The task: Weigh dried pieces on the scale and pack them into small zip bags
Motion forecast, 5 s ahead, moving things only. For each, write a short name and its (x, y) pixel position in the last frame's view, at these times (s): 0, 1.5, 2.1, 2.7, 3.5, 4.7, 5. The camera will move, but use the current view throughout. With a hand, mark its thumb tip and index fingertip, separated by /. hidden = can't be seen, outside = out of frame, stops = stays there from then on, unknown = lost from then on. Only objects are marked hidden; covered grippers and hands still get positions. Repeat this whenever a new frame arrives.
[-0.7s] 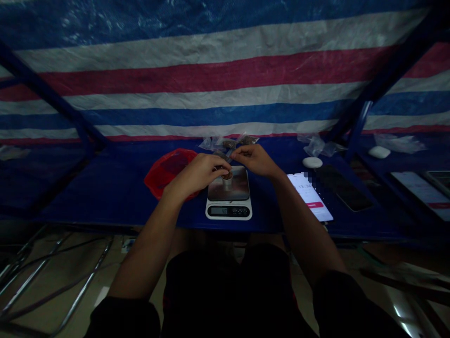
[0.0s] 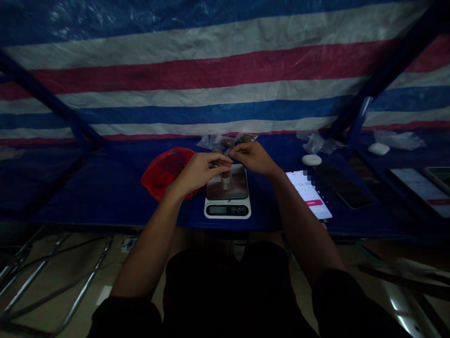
left hand: (230, 169)/(233, 165) (195, 178)/(198, 178) (226, 169)/(232, 172) (220, 169)/(232, 167) (226, 170)/(228, 170) (206, 169)/(207, 170) (192, 182)/(194, 181)
right hand: (229, 155)/(228, 159) (228, 156)/(227, 160) (229, 155)/(228, 160) (229, 155)/(228, 159) (228, 156)/(228, 160) (247, 171)/(245, 169) (226, 164)/(227, 163)

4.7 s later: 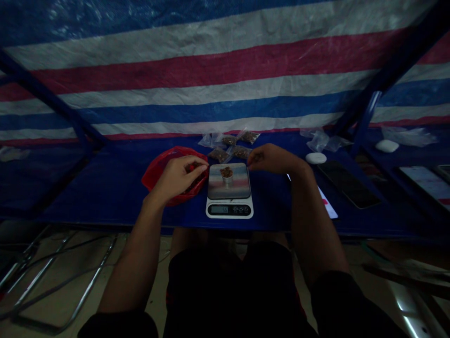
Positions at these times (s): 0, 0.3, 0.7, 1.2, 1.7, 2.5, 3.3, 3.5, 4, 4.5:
small clear plastic cup: (227, 177) (227, 177) (227, 177) (227, 177) (227, 177) (227, 177) (227, 177) (227, 177) (226, 171) (223, 169)
small clear zip bag: hidden hidden hidden hidden (215, 139) (209, 135) (189, 160) (187, 162) (211, 172) (211, 171)
left hand: (207, 168)/(209, 169) (194, 181)/(196, 181) (194, 184)/(197, 184) (200, 166)/(201, 166) (211, 149)/(223, 145) (201, 137)/(203, 132) (182, 156)/(182, 158) (184, 164)/(183, 158) (215, 182)/(218, 154) (219, 179)/(216, 148)
right hand: (249, 170)/(248, 168) (228, 163)/(229, 161) (224, 169)/(227, 169) (231, 146)/(229, 150) (245, 145)/(239, 141) (238, 147)/(233, 145) (234, 169)/(227, 164) (232, 177)/(226, 168) (228, 179)/(224, 171) (224, 178)/(221, 167)

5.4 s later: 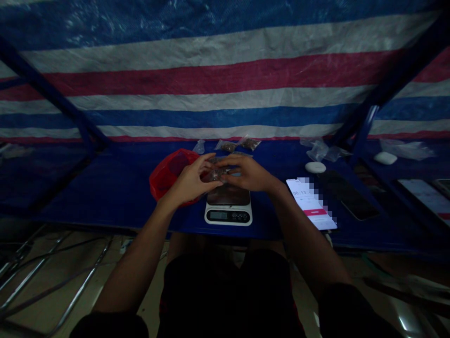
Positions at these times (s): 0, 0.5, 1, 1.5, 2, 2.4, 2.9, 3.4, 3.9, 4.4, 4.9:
small clear plastic cup: (219, 175) (217, 167) (224, 161) (225, 179) stops
small clear zip bag: (212, 176) (212, 174) (206, 167) (213, 140) (209, 153) stops
left hand: (222, 184)/(218, 155) (222, 177)/(214, 147) (214, 169)/(207, 142) (217, 142)/(214, 126) (214, 156)/(212, 144) (191, 177)/(198, 178) (185, 151)/(186, 151) (177, 147)/(178, 148) (182, 161)/(188, 158) (187, 182)/(193, 181) (188, 185)/(195, 183)
right hand: (220, 178)/(213, 171) (217, 164)/(216, 159) (224, 169)/(220, 151) (227, 183)/(222, 172) (219, 178)/(221, 171) (225, 166)/(226, 168) (227, 165)/(228, 169) stops

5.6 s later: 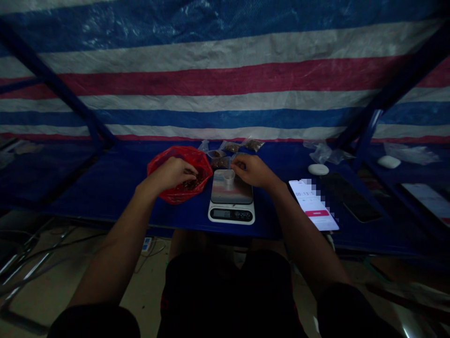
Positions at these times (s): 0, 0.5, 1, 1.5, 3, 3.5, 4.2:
left hand: (195, 178)/(199, 178) (235, 172)/(239, 168) (234, 175)/(238, 172) (207, 171)/(211, 173) (194, 178)/(199, 177) (195, 177)/(199, 176) (235, 172)/(240, 171)

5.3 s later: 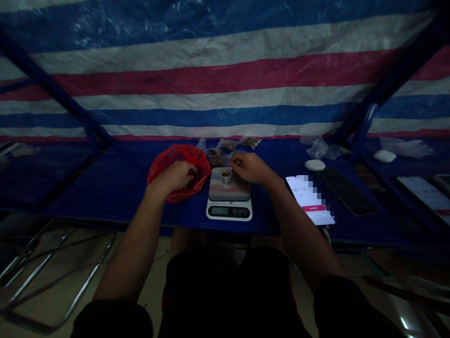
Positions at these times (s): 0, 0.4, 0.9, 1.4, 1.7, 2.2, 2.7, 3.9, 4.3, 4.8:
left hand: (193, 178)/(199, 177) (195, 181)/(202, 178) (199, 180)/(205, 180) (199, 183)/(205, 182) (198, 179)/(203, 180) (202, 172)/(205, 173) (225, 174)/(232, 175) unknown

